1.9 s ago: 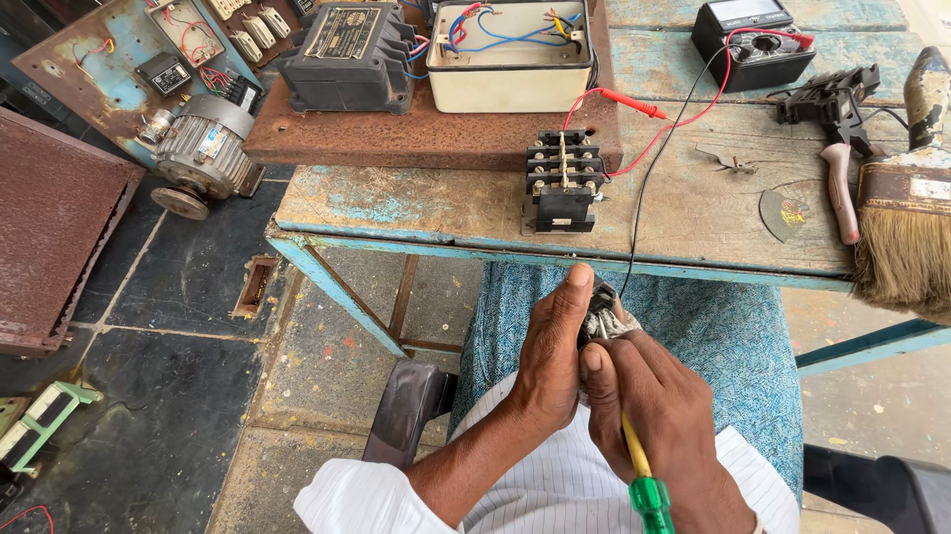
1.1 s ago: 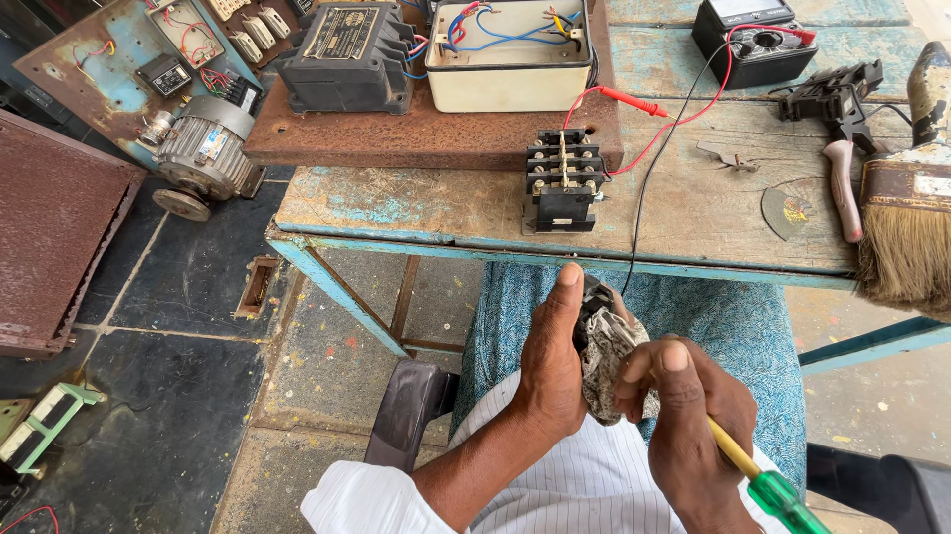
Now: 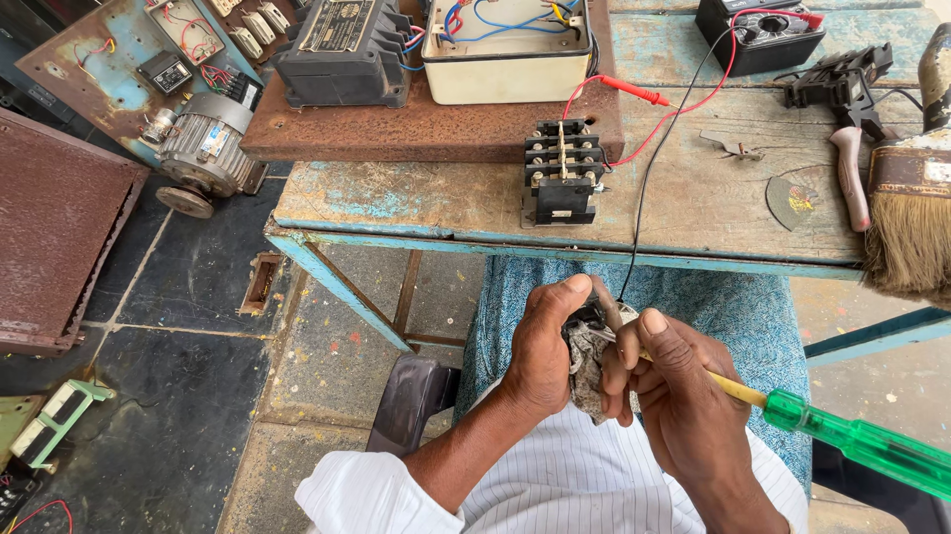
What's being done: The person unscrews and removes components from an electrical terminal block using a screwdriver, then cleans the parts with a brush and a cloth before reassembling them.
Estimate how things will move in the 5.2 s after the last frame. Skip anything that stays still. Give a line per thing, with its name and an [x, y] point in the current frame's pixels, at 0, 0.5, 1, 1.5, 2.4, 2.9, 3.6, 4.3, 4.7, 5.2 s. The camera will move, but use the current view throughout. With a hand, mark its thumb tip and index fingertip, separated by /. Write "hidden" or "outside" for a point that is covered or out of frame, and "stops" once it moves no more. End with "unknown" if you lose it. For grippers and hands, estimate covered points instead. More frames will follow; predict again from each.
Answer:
green-handled screwdriver with yellow shaft: [750, 396] [703, 423] [640, 439] [649, 448] [632, 418] [685, 405] [777, 430] [760, 416] [767, 413] [731, 426]
dirty grey cloth rag: [588, 366] [591, 336] [609, 311] [612, 322] [600, 337] [616, 337] [619, 347] [612, 347] [610, 354] [606, 357]
small black ribbed contact block part: [587, 314] [585, 304] [587, 303] [588, 312] [572, 304] [581, 301] [580, 287] [581, 296] [581, 297] [584, 312]
left hand: [575, 283]/[610, 329] [558, 271]/[601, 314] [560, 278]/[589, 298] [575, 295]/[608, 313] [544, 268]/[588, 284] [542, 264]/[597, 269] [586, 316]/[606, 287] [598, 332]/[615, 293] [604, 324]/[619, 307] [586, 293]/[606, 297]
right hand: [667, 317]/[630, 359] [628, 324]/[594, 371] [592, 335]/[605, 351] [603, 350]/[596, 365] [578, 363]/[619, 327] [635, 311]/[646, 299] [723, 339]/[650, 333] [702, 322]/[635, 340] [710, 320]/[640, 344] [690, 324]/[625, 342]

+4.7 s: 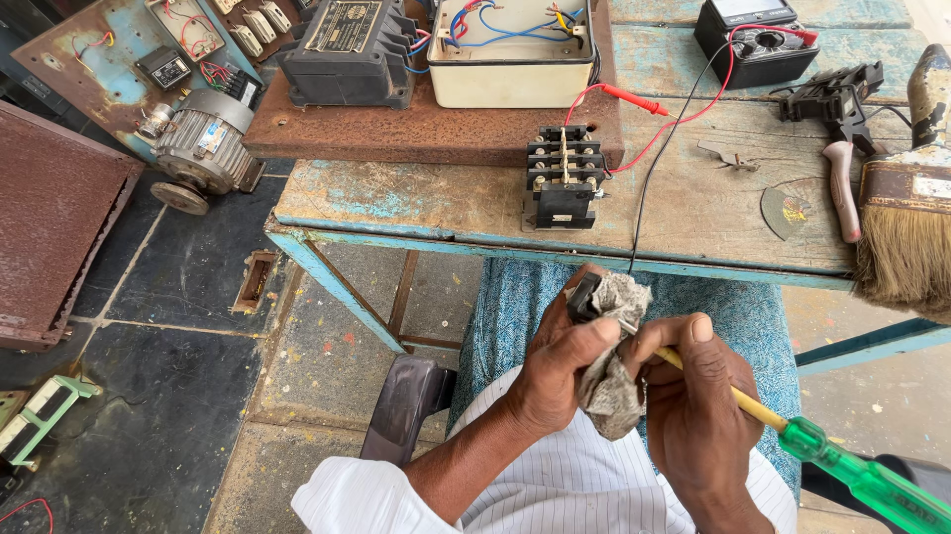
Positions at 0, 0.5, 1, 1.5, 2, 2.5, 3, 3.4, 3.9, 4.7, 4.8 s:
green-handled screwdriver with yellow shaft: [767, 417] [732, 429] [745, 357] [640, 434] [751, 419] [656, 420] [704, 404] [757, 416] [699, 435] [704, 424] [721, 432]
dirty grey cloth rag: [614, 356] [609, 360] [591, 388] [596, 353] [634, 370] [593, 351] [602, 372] [603, 385] [593, 389] stops
small black ribbed contact block part: [585, 300] [588, 315] [587, 310] [562, 296] [553, 286] [563, 290] [559, 285] [563, 288] [567, 303] [557, 293] [552, 291]
left hand: [609, 326]/[623, 311] [591, 296]/[610, 301] [560, 268]/[606, 312] [519, 250]/[564, 267] [494, 238]/[569, 271] [520, 254]/[588, 277] [587, 336]/[596, 284] [588, 342]/[602, 294] [602, 344]/[602, 315] [579, 347]/[594, 306] [583, 343]/[589, 302]
right hand: [712, 325]/[642, 348] [692, 329]/[627, 346] [676, 306]/[640, 360] [568, 376]/[604, 338] [688, 338]/[686, 323] [609, 326]/[613, 304] [623, 338]/[643, 325] [687, 325]/[625, 350] [614, 341]/[639, 328] [611, 339]/[634, 314] [629, 343]/[654, 322]

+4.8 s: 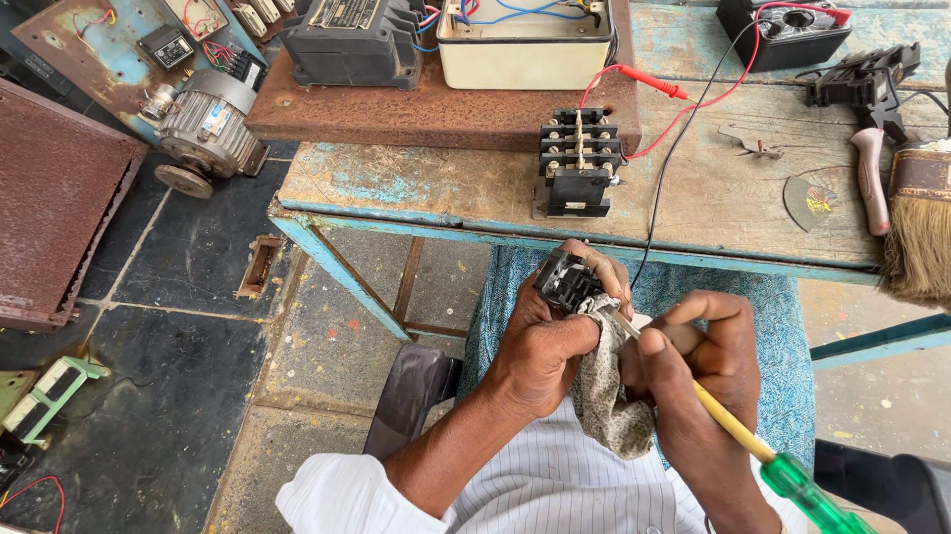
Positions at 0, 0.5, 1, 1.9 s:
right hand: [646, 339]/[673, 317] [634, 327]/[659, 305] [653, 340]/[682, 315] [651, 342]/[685, 317]

